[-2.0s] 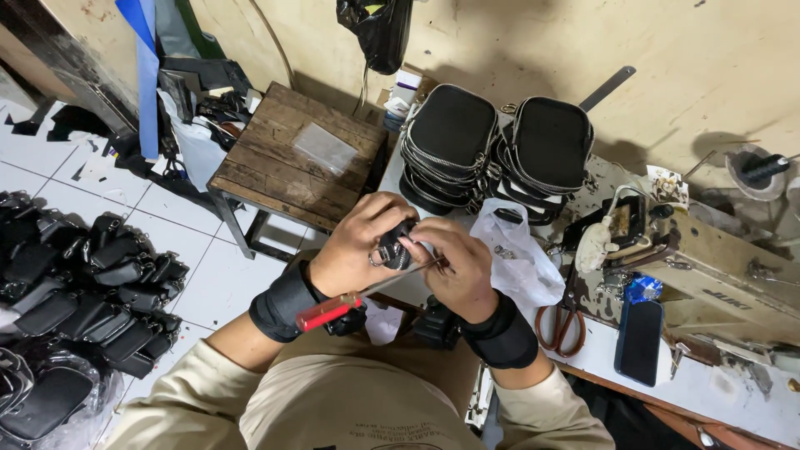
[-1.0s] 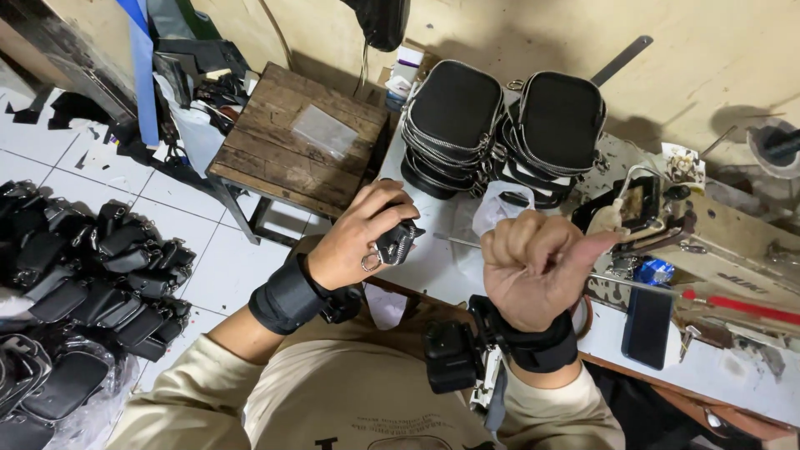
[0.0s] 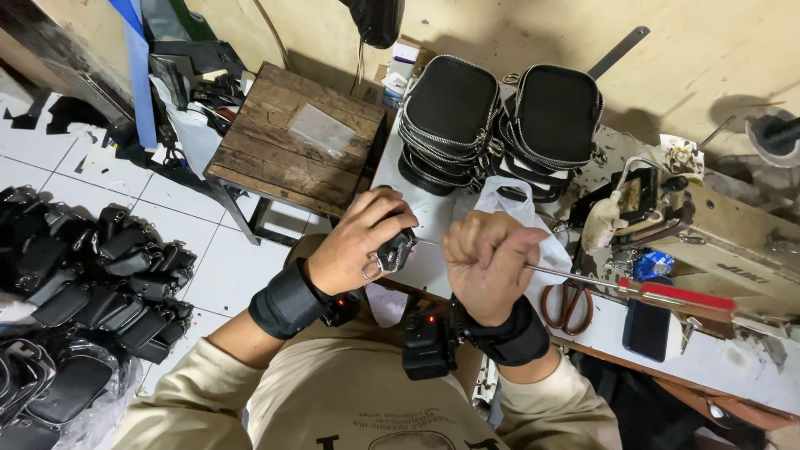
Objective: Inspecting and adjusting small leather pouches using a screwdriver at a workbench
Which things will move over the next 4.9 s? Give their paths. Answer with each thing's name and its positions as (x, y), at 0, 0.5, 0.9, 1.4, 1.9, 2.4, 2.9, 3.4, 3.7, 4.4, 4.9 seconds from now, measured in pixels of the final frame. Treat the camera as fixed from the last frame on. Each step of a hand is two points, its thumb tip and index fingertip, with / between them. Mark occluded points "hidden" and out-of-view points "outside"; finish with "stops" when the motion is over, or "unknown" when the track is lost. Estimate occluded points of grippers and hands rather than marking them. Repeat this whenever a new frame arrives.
small black zip pouch with key ring: (395, 250) (396, 246) (387, 244) (390, 247) (392, 248) (391, 243) (385, 236) (392, 236) (386, 235) (374, 231) (370, 234)
long red-handled screwdriver: (585, 279) (570, 266) (591, 270) (565, 271) (542, 278) (527, 276) (514, 265) (492, 271) (505, 272) (491, 269) (456, 274)
left hand: (411, 255)/(418, 224) (414, 267)/(416, 224) (402, 259)/(408, 221) (400, 258)/(413, 221) (391, 258)/(407, 223) (404, 265)/(409, 221) (405, 250)/(404, 211) (400, 260)/(413, 211) (407, 252)/(406, 214) (399, 255)/(395, 208) (387, 260)/(391, 206)
right hand: (542, 232)/(484, 263) (502, 225)/(509, 221) (741, 286)/(626, 284) (681, 291)/(569, 284) (603, 272)/(520, 296) (650, 332)/(558, 304) (685, 342)/(589, 311) (588, 321)/(527, 321) (681, 335)/(564, 329) (649, 332)/(547, 325) (550, 353)/(473, 333)

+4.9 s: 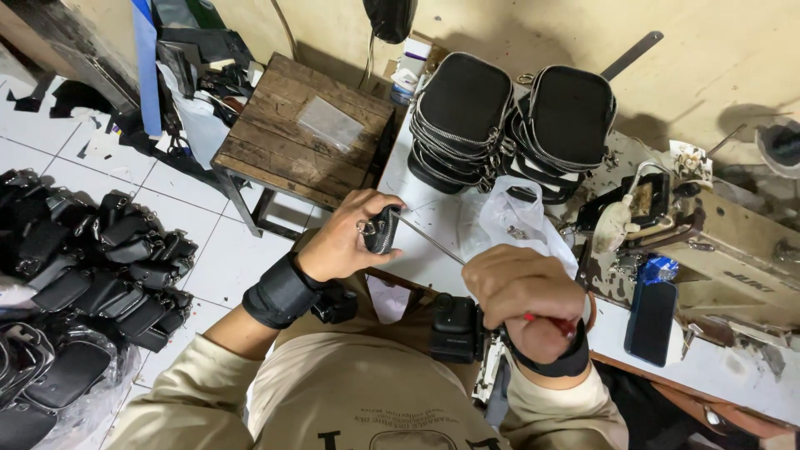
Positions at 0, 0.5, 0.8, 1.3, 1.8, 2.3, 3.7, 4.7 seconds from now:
small black zip pouch with key ring: (381, 230) (302, 197) (263, 167) (334, 123) (350, 116) (359, 114) hidden (366, 106)
long red-handled screwdriver: (475, 273) (422, 224) (410, 232) (422, 231) (425, 221) (432, 215) (454, 246) (454, 246)
small black zip pouch with strap: (464, 98) (464, 98) (464, 98) (464, 98) (464, 98) (464, 98) (467, 79) (429, 218)
left hand: (398, 257)/(404, 202) (301, 162)/(291, 159) (264, 151)/(233, 152) (322, 114)/(310, 123) (341, 123)/(332, 121) (348, 128)/(340, 123) (433, 87)/(418, 93) (389, 215)/(385, 196)
right hand: (570, 355)/(487, 332) (403, 249)/(419, 248) (405, 296)/(412, 274) (438, 292)/(427, 287) (433, 293)/(431, 286) (443, 294)/(433, 280) (468, 273)/(470, 261) (404, 242)/(418, 217)

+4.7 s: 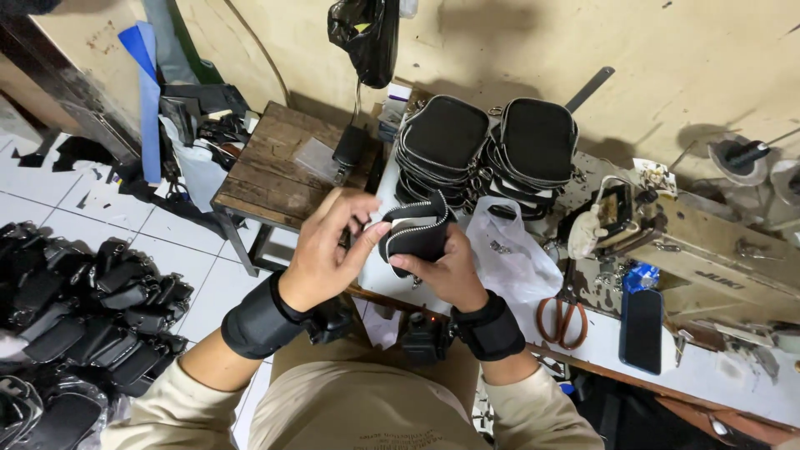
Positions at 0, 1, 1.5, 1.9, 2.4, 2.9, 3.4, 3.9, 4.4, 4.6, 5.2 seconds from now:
small black zip pouch with strap: (416, 233) (439, 226) (438, 229) (432, 230) (440, 224) (414, 241) (414, 233) (416, 241) (409, 236) (409, 243) (412, 245)
left hand: (380, 228)/(375, 211) (401, 250)/(414, 245) (401, 246)/(387, 258) (416, 227)/(425, 227) (407, 255)/(418, 257) (436, 289)/(454, 197) (424, 250)/(434, 201) (417, 258)/(428, 212) (411, 221)/(420, 211) (421, 234)/(420, 213) (411, 273)/(423, 226)
right hand: (395, 255)/(406, 231) (427, 232)/(437, 220) (423, 235)/(439, 224) (407, 246)/(414, 231) (436, 237)/(443, 212) (416, 270)/(415, 239) (449, 224)/(460, 191) (449, 214)/(456, 214) (427, 223)/(436, 227) (425, 234)/(423, 233) (438, 225)/(446, 227)

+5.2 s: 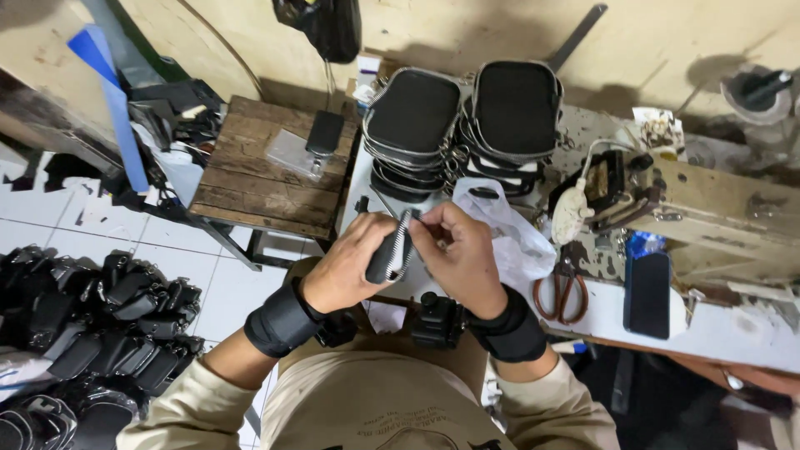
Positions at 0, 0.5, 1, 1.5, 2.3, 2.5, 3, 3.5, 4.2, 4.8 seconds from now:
small black zip pouch with strap: (392, 247) (380, 244) (381, 242) (383, 240) (385, 251) (377, 244) (387, 242) (379, 257) (373, 267) (375, 264)
left hand: (396, 277)/(402, 227) (395, 283)/(395, 226) (397, 280)/(393, 224) (406, 279)/(393, 219) (396, 268)/(396, 232) (398, 240)/(392, 233) (393, 224)/(386, 219) (400, 228)/(398, 214) (396, 237)/(399, 224) (393, 228)/(396, 221)
right hand: (414, 226)/(424, 227) (482, 235)/(477, 234) (489, 253)/(490, 255) (499, 264)/(488, 249) (406, 237)/(409, 232) (405, 231)/(408, 225) (408, 229)/(411, 219) (421, 227)/(417, 214) (400, 225)/(397, 213) (397, 226)/(393, 215)

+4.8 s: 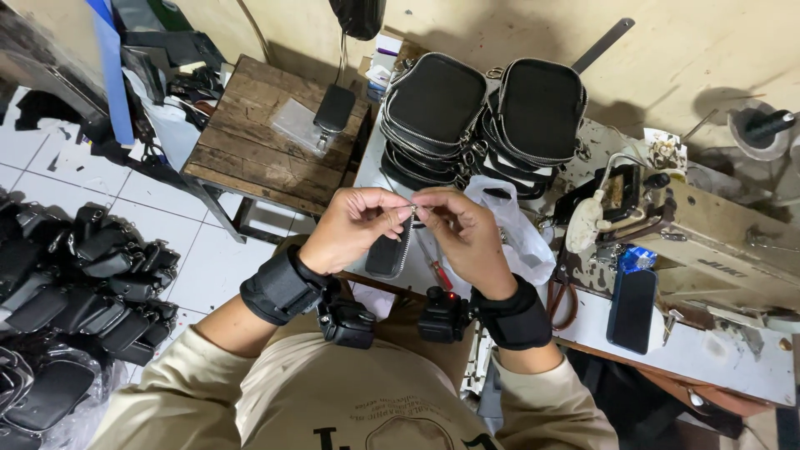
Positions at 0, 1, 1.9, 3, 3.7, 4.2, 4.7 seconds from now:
small metal zipper slider: (414, 206) (415, 210) (409, 216) (404, 225) stops
left hand: (410, 213)/(414, 206) (405, 205)/(407, 207) (404, 211)/(405, 217) stops
right hand: (418, 212)/(414, 199) (419, 219)/(421, 197) (422, 223)/(418, 219) (406, 232)/(409, 233) stops

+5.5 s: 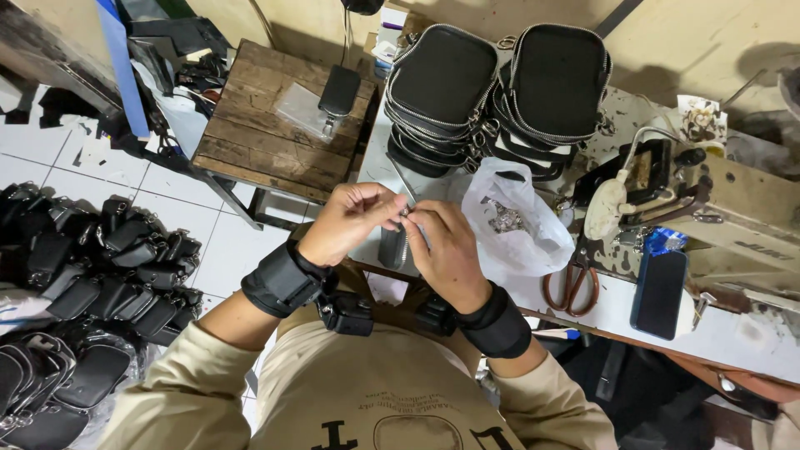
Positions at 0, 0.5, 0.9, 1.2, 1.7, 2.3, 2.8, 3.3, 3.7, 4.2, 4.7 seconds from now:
long red-handled screwdriver: (406, 185) (406, 185) (406, 218) (403, 249) (374, 350) hidden hidden (524, 395) hidden (555, 340) (577, 332)
small black zip pouch with strap: (394, 244) (363, 235) (352, 239) (343, 231) (345, 226) (385, 216) (399, 223) (398, 211) (403, 209) (390, 203) (393, 196)
left hand: (408, 198)/(407, 209) (381, 183)/(381, 190) (381, 192)/(383, 198) (371, 184)/(373, 190) (372, 180)/(375, 187) (395, 152)/(387, 163) (422, 200)/(424, 192) (399, 140)/(415, 176) (413, 224)/(412, 187) (405, 211)/(399, 170) (405, 242)/(400, 170)
right hand: (403, 218)/(411, 219) (433, 218)/(436, 211) (429, 216)/(427, 202) (460, 201)/(452, 191) (477, 226)/(463, 222) (395, 250)/(422, 258) (404, 232)/(430, 242) (393, 249)/(421, 258) (399, 245)/(425, 254) (388, 262)/(419, 270) (389, 261)/(423, 267)

